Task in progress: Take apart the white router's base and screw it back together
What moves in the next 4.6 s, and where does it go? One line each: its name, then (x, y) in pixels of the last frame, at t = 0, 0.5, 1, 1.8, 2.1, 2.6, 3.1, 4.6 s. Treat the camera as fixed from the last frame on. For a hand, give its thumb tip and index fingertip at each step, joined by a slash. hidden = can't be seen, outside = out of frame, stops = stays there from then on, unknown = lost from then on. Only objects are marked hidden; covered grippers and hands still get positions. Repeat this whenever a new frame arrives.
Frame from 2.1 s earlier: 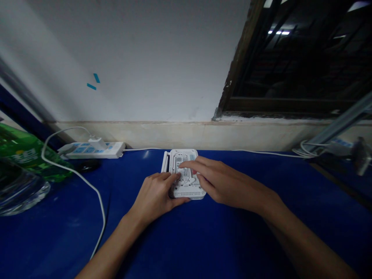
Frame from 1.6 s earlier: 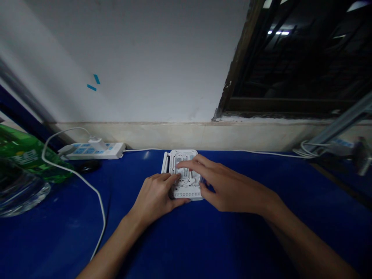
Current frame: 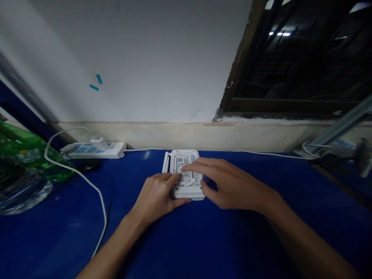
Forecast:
translucent purple screwdriver: (206, 180) hidden hidden hidden hidden (207, 178) (204, 174) (200, 169)
right hand: (200, 182)/(182, 169) (194, 181)/(186, 180) (197, 178)/(186, 177) (195, 177)/(182, 172) (193, 181)/(185, 177) (201, 180)/(181, 168) (197, 179)/(185, 170) (201, 178)/(193, 162)

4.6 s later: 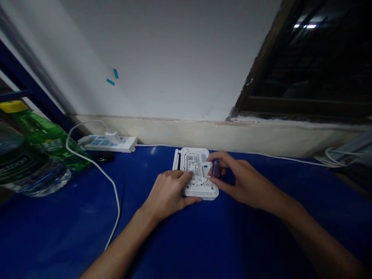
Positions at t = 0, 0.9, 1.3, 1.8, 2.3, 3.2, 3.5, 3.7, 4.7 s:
translucent purple screwdriver: (214, 170) (230, 173) (222, 176) (220, 177) (225, 177) (221, 179) (220, 180) (217, 174) (230, 176)
left hand: (201, 200)/(192, 179) (204, 202)/(197, 173) (200, 203)/(199, 168) (200, 202)/(201, 170) unknown
right hand: (214, 179)/(206, 161) (221, 184)/(224, 157) (219, 186)/(215, 161) (218, 186)/(213, 165) (218, 173)/(204, 163) (213, 181)/(201, 176) (211, 184)/(201, 172) (216, 182)/(207, 167) (224, 184)/(227, 159)

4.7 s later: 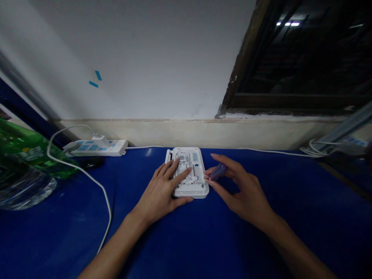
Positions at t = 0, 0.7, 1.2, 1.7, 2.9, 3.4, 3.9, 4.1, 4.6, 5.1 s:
white router body: (187, 174) (186, 173) (186, 173) (186, 173) (186, 173) (186, 173) (186, 173) (189, 173) (195, 182) (196, 183)
white vented router base cover: (189, 172) (189, 171) (189, 171) (189, 171) (189, 171) (189, 171) (189, 171) (191, 172) (196, 183) (196, 183)
translucent purple screwdriver: (216, 173) (265, 151) (266, 155) (263, 156) (257, 157) (259, 157) (257, 155) (252, 159) (250, 162) (238, 166)
left hand: (192, 200)/(191, 168) (220, 174)/(222, 176) (227, 172)/(231, 176) (227, 175)/(238, 179) unknown
right hand: (211, 181)/(212, 156) (252, 159)/(268, 134) (258, 158)/(268, 142) (256, 160)/(264, 142) (252, 161)/(262, 142) (249, 161)/(261, 143) (246, 161)/(262, 141) (241, 162)/(256, 144) (239, 163)/(256, 156) (231, 168)/(242, 162)

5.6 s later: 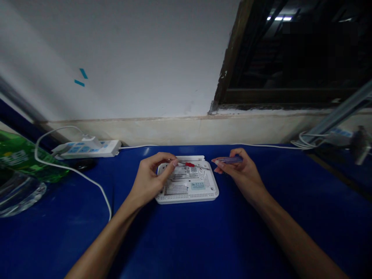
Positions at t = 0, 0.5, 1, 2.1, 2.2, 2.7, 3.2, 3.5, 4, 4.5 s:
translucent purple screwdriver: (226, 160) (223, 161) (220, 166) hidden hidden hidden hidden hidden hidden hidden
red and dark handled screwdriver: (187, 164) (183, 168) (185, 177) (199, 177) (207, 170) (240, 180) (238, 181) (235, 183) (231, 182) (232, 177)
left hand: (177, 161)/(178, 162) (186, 172)/(189, 168) (187, 178)/(191, 175) (188, 171)/(182, 154) (178, 163)/(176, 152) (203, 204)/(196, 166) (201, 205)/(195, 163) (197, 201)/(194, 162) (196, 199)/(192, 158) (193, 209)/(197, 166)
right hand: (217, 162)/(230, 157) (215, 163)/(226, 157) (212, 170)/(220, 163) (202, 181)/(195, 176) (208, 173)/(203, 169) (238, 183)/(235, 181) (234, 185)/(231, 184) (229, 188)/(224, 188) (227, 188)/(219, 188) (229, 180)/(218, 174)

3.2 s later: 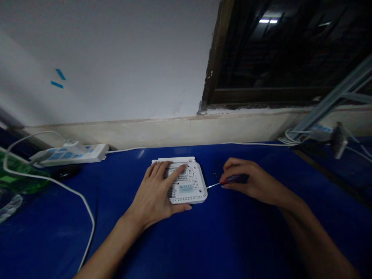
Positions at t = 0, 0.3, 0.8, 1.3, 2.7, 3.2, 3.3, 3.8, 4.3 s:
red and dark handled screwdriver: (227, 181) (224, 183) (220, 183) (221, 178) (221, 183) (206, 176) (206, 176) (206, 175) (218, 179)
left hand: (190, 208)/(185, 165) (186, 204)/(183, 163) (185, 202)/(180, 160) (182, 212)/(185, 168) (182, 211)/(186, 168) (183, 215)/(186, 169) (183, 214)/(186, 170) (183, 216)/(186, 170) (184, 218)/(187, 170)
right hand: (222, 185)/(220, 184) (217, 189)/(214, 189) (216, 188)/(209, 189) (218, 180)/(208, 174) (216, 186)/(205, 179) (213, 172)/(211, 174) (211, 173)/(211, 175) (217, 174)/(216, 182) (216, 181)/(209, 184)

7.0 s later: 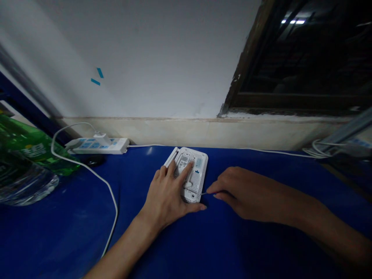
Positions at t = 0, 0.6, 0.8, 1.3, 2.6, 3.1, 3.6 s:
white router body: (186, 176) (188, 174) (190, 174) (193, 181) (198, 183) (195, 189) (191, 184)
white vented router base cover: (188, 175) (191, 173) (192, 170) (193, 179) (197, 180) (192, 167) (169, 152)
red and dark handled screwdriver: (216, 193) (210, 197) (210, 193) (233, 183) hidden hidden hidden
left hand: (206, 209)/(192, 161) (201, 201)/(194, 160) (200, 201)/(194, 160) (175, 211)/(194, 167) (185, 200)/(192, 154) (172, 162)/(175, 155) (160, 149)/(156, 145)

